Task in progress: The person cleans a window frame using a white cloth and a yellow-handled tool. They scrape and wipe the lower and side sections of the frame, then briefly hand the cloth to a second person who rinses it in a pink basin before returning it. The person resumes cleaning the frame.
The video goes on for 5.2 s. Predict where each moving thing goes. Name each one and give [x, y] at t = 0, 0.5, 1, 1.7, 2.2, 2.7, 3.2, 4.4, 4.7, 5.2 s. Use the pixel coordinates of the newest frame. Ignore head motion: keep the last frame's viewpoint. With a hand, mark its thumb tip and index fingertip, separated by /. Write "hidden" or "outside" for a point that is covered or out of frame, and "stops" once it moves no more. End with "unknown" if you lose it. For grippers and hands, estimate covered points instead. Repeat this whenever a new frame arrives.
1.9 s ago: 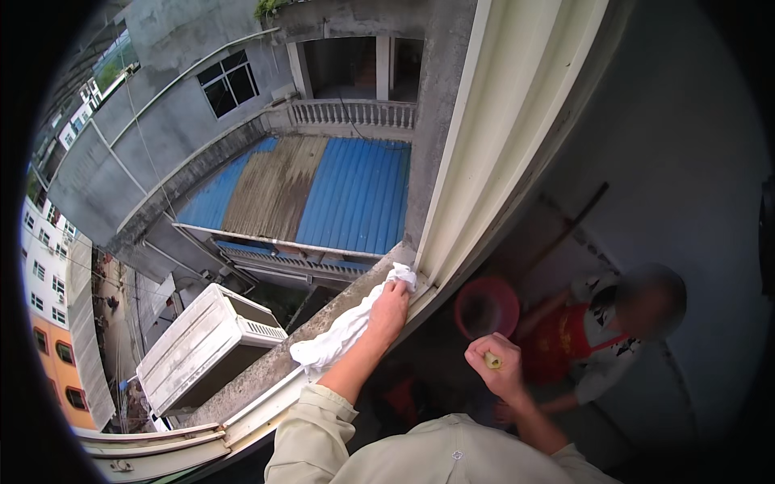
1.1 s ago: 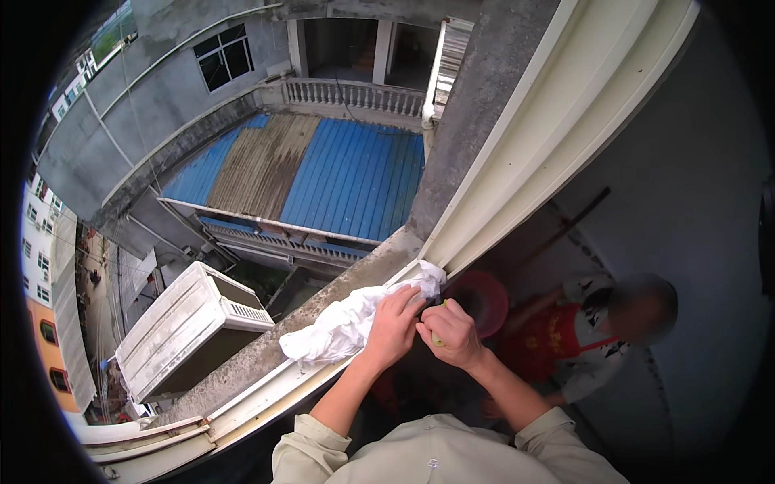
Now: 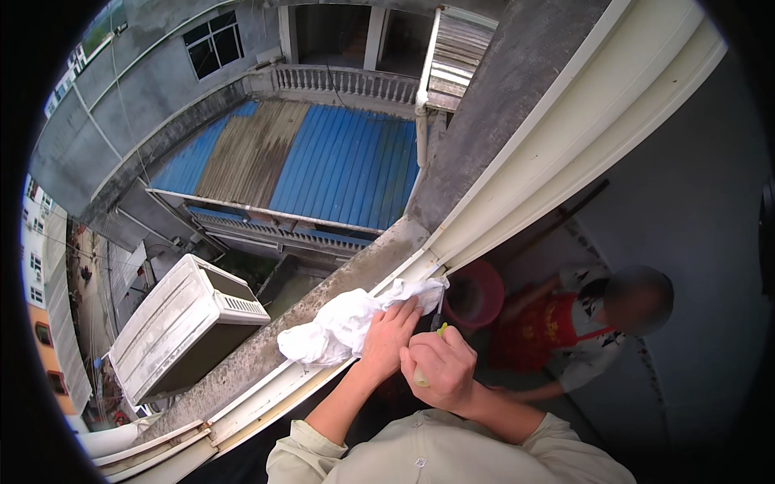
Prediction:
white cloth: [349, 319] [355, 318] [344, 320] [351, 315] [353, 320] [361, 320] [320, 346] [258, 392] [258, 397] [272, 425]
yellow-handled screwdriver: [429, 357] [430, 317] [388, 338] [386, 288] [407, 327] [473, 344] [439, 348] [340, 394] [297, 375] [410, 332]
left hand: [414, 336]/[418, 307] [422, 323]/[426, 291] [389, 347]/[392, 334] [416, 328]/[420, 312] [414, 340]/[415, 311] [443, 309]/[446, 278] [354, 372]/[354, 364] [291, 421]/[279, 405] [250, 433]/[250, 426] [204, 419]/[203, 409]
right hand: [407, 349]/[416, 354] [419, 312]/[426, 316] [382, 325]/[394, 327] [390, 282]/[394, 282] [398, 313]/[408, 317] [453, 339]/[465, 344] [420, 348]/[433, 353] [336, 391]/[331, 387] [296, 378]/[294, 371] [403, 330]/[402, 327]

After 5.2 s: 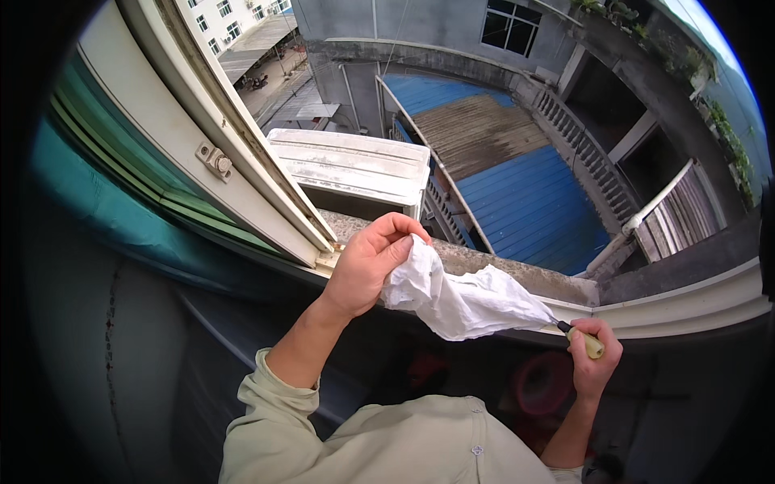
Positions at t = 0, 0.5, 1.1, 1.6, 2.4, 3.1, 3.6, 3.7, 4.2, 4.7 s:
white cloth: [458, 298] [418, 284] [398, 282] [406, 277] [497, 297] [411, 282] [466, 303] [468, 302] [446, 295] [443, 296]
yellow-handled screwdriver: [575, 335] [479, 303] [452, 295] [388, 309] [538, 318] [518, 314] [571, 331] [580, 326] [551, 326] [557, 328]
left hand: [405, 240]/[415, 235] [391, 307]/[398, 286] [347, 296]/[347, 280] [349, 297]/[345, 285] [469, 312]/[466, 311] [446, 318]/[464, 292] [524, 343]/[548, 318] [515, 337]/[537, 318] [491, 332]/[502, 325] [478, 340]/[491, 319]
right hand: [573, 330]/[574, 328] [479, 310]/[483, 301] [461, 305]/[469, 294] [386, 314]/[384, 305] [550, 317]/[551, 316] [517, 317]/[523, 315] [565, 328]/[572, 328] [575, 317]/[580, 322] [543, 320]/[555, 320] [547, 324]/[553, 327]

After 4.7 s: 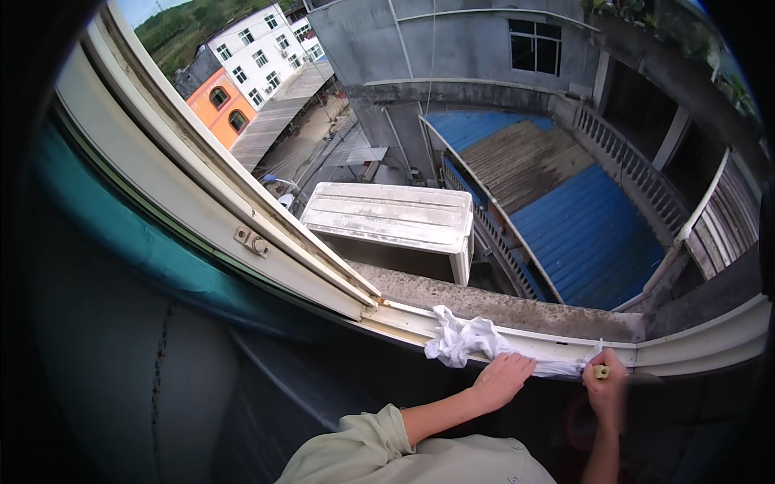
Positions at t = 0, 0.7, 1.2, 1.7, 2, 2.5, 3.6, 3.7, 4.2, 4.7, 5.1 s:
white cloth: [487, 342] [468, 347] [465, 324] [472, 321] [469, 318] [450, 307] [446, 312] [446, 309] [429, 299] [416, 295] [443, 317]
yellow-handled screwdriver: [598, 370] [582, 370] [605, 354] [632, 345] [532, 322] [426, 329] [423, 334] [408, 331] [427, 321] [407, 324] [391, 327]
left hand: [520, 385]/[533, 364] [410, 320]/[403, 314] [406, 315]/[392, 297] [411, 330]/[408, 316] [421, 331]/[407, 312] [410, 349]/[399, 324] [406, 342]/[392, 316] [396, 345]/[380, 316] [414, 335]/[395, 312] [391, 351]/[383, 333] [388, 354]/[380, 332]
right hand: [588, 367]/[595, 370] [582, 363]/[583, 364] [607, 343]/[610, 350] [629, 337]/[640, 335] [535, 332]/[538, 325] [435, 343]/[424, 336] [431, 348]/[423, 338] [416, 344]/[407, 334] [434, 334]/[427, 325] [417, 335]/[405, 326] [398, 350]/[394, 341]

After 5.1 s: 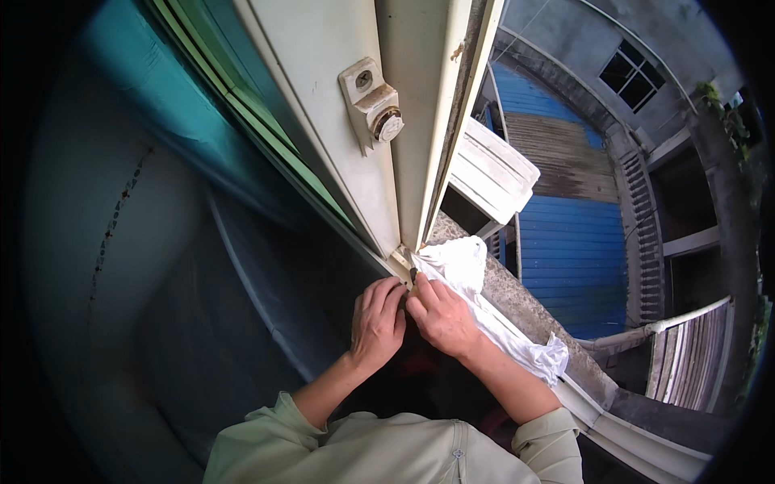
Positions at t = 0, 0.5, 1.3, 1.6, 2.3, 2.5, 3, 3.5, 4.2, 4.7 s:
white cloth: [482, 302] [475, 279] [483, 293] [483, 307] [474, 282] [473, 280] [474, 281] [469, 290] [451, 296] [455, 293]
yellow-handled screwdriver: [418, 284] [464, 307] [494, 334] [488, 355] [442, 303] [423, 294] [427, 287] [411, 298] [370, 273] [415, 294]
left hand: [399, 311]/[404, 285] [414, 295]/[420, 262] [441, 279]/[434, 271] [414, 277]/[408, 280] [402, 313]/[406, 286] [395, 304]/[402, 273] [387, 267]/[380, 261] [356, 240]/[351, 243] [307, 189]/[304, 191] [346, 247]/[355, 228]
right hand: [414, 313]/[415, 302] [463, 321]/[463, 312] [492, 345]/[497, 335] [483, 366]/[489, 358] [443, 315]/[443, 306] [422, 307]/[421, 297] [425, 299]/[427, 290] [407, 309]/[406, 299] [370, 297]/[366, 283] [414, 306]/[419, 298]

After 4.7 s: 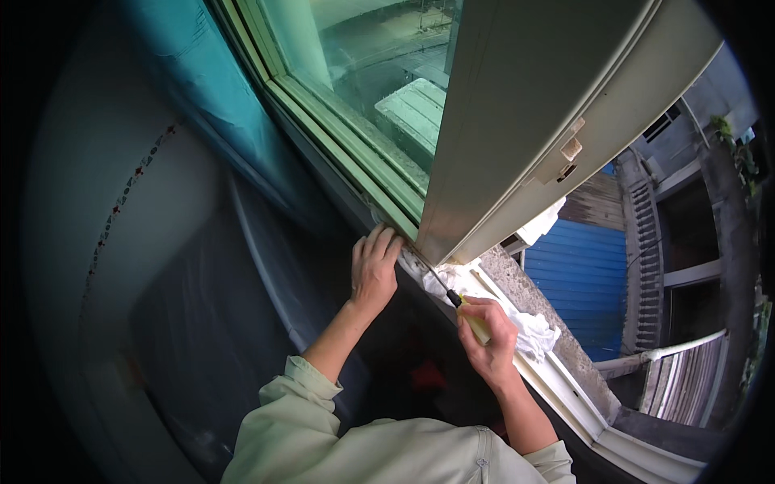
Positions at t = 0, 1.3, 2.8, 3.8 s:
white cloth: [496, 309] [515, 326] [534, 337] [527, 337]
yellow-handled screwdriver: [463, 307] [461, 326] [476, 324] [452, 302]
left hand: [389, 255]/[400, 237] [389, 273]/[404, 256] [404, 277]/[414, 265] [414, 293]/[425, 285]
right hand: [459, 318]/[466, 311] [454, 340]/[459, 332] [470, 337]/[478, 332] [445, 330]/[452, 327]

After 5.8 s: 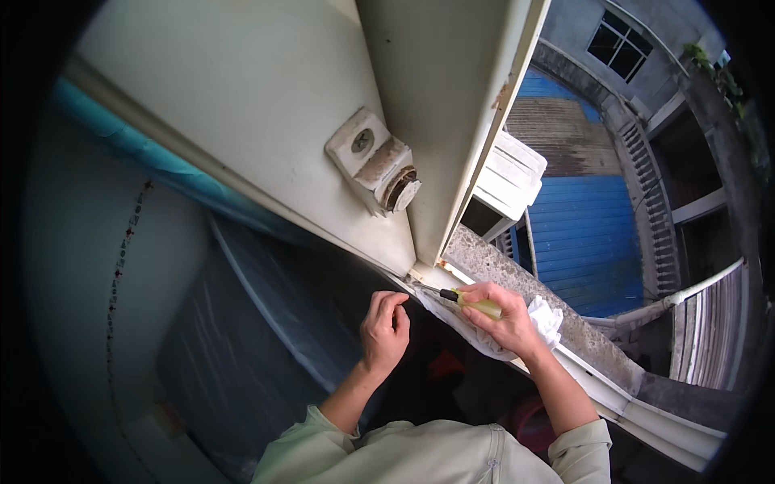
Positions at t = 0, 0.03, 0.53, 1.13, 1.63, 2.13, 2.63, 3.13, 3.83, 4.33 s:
white cloth: [533, 324] [534, 324] [526, 326] [532, 331] [524, 335] [554, 350] [568, 355] [620, 369] [588, 396] [574, 431]
yellow-handled screwdriver: [463, 299] [462, 304] [432, 308] [511, 358] [507, 366] [587, 402] [594, 445] [588, 465] [602, 468] [599, 469]
left hand: [398, 307]/[403, 295] [399, 307]/[404, 295] [412, 311]/[415, 302] [409, 327]/[414, 318] [406, 331]/[412, 321] [529, 357]/[545, 345] [566, 389]/[582, 379] [635, 361]/[630, 355] [596, 390]/[607, 382] [587, 438]/[584, 431]
right hand: [465, 312]/[466, 301] [463, 314]/[465, 303] [441, 334]/[438, 327] [510, 375]/[511, 371] [505, 386]/[505, 384] [580, 414]/[591, 411] [587, 453]/[596, 453] [584, 470]/[589, 469] [596, 471]/[601, 472] [591, 469]/[598, 471]

